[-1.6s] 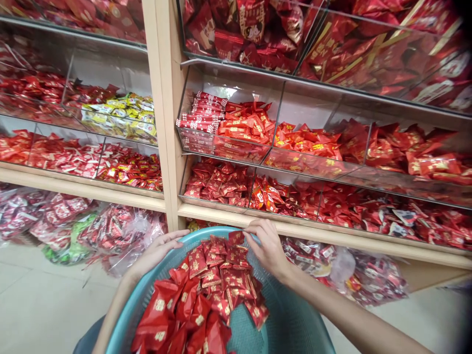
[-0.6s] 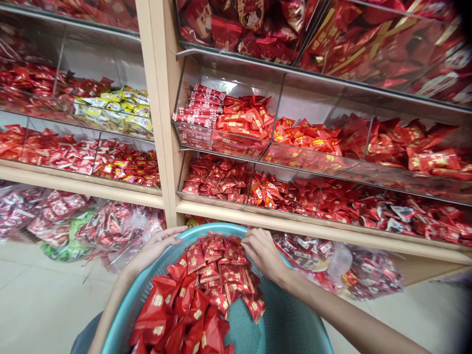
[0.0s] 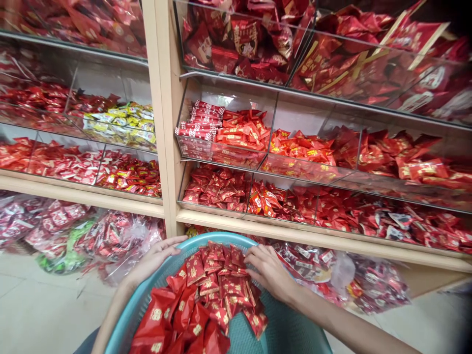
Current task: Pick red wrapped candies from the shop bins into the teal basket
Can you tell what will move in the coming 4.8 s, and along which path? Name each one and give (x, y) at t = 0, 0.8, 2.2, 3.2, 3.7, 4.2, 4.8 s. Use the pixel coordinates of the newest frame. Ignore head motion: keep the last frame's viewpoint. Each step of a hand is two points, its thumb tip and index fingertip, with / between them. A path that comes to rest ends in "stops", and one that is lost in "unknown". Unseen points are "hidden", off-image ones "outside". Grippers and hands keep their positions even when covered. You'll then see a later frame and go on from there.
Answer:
teal plastic basket: (219, 313) (219, 303) (220, 316) (221, 314) (221, 309) (217, 307) (220, 317)
small red wrapped candy: hidden hidden (223, 239) (215, 250) hidden hidden hidden
right hand: (248, 269)/(245, 266) (215, 182)/(214, 182) (236, 229)/(237, 233) (220, 259)/(225, 260) (218, 199)/(223, 200) (207, 184)/(206, 184) (225, 189)/(223, 192)

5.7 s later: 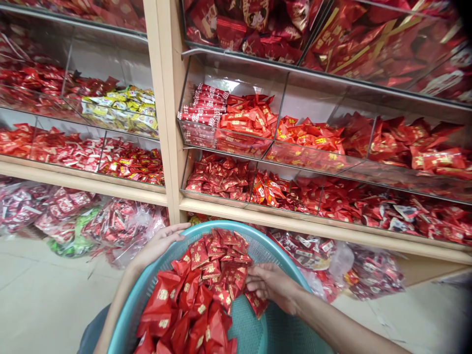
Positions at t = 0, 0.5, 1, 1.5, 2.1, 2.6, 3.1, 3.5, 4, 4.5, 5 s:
teal plastic basket: (221, 305) (222, 305) (223, 301) (225, 286) (227, 278) (226, 288) (225, 294) stops
small red wrapped candy: hidden hidden hidden hidden hidden hidden (231, 181) (234, 199) (204, 241) (203, 247) (197, 251)
right hand: (247, 269)/(249, 275) (249, 264)/(251, 264) (274, 264)/(273, 266) (300, 270)/(294, 265) (230, 189)/(230, 176) (223, 177)/(232, 174) (231, 183)/(232, 177) (237, 216)/(237, 199) (211, 259)/(207, 239) (213, 268)/(211, 248) (210, 281)/(206, 262)

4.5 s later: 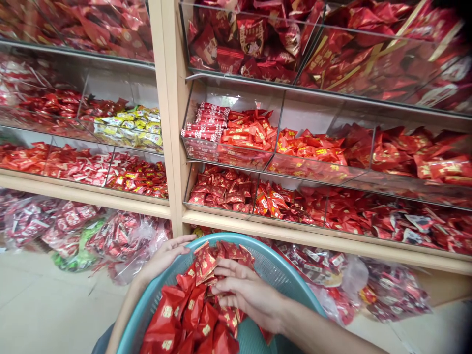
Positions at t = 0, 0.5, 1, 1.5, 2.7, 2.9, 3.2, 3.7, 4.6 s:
right hand: (216, 287)/(215, 264) (214, 301)/(209, 280) (209, 301)/(205, 283) (206, 302)/(200, 284) (208, 276)/(202, 266) (216, 263)/(211, 257) (215, 260)/(213, 252) (216, 268)/(210, 258) (206, 275)/(202, 251)

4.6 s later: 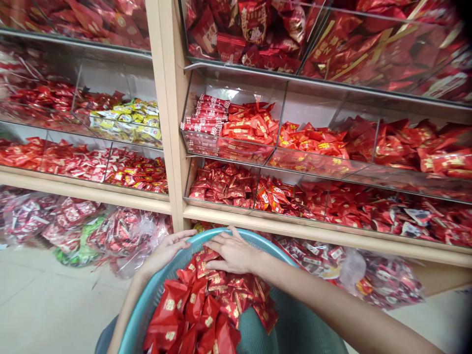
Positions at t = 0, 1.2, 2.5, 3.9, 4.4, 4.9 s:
teal plastic basket: (232, 311) (233, 298) (233, 318) (231, 318) (231, 312) (231, 312)
small red wrapped candy: hidden hidden (240, 242) (246, 272) hidden hidden
right hand: (207, 269)/(203, 246) (224, 175)/(222, 171) (258, 253)/(253, 250) (255, 278)/(253, 280) (254, 273)/(257, 278) (250, 293)/(240, 285)

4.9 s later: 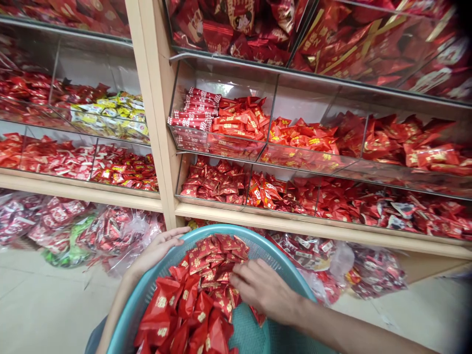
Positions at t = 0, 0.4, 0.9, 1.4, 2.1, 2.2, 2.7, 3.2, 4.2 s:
teal plastic basket: (222, 308) (222, 303) (224, 300) (223, 298) (224, 309) stops
small red wrapped candy: hidden hidden hidden hidden (220, 179) (226, 188) (238, 247) (229, 259) (229, 267)
right hand: (240, 289)/(231, 281) (231, 293)/(221, 282) (223, 198)/(216, 192) unknown

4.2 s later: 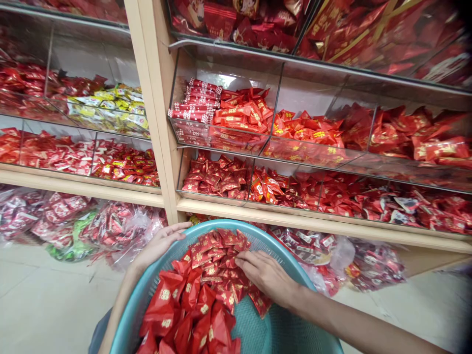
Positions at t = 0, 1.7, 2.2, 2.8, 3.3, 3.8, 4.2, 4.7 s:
teal plastic basket: (226, 305) (222, 275) (223, 273) (223, 281) (224, 287) (224, 297) stops
small red wrapped candy: hidden hidden hidden hidden (206, 166) (259, 237) (262, 250) (260, 261)

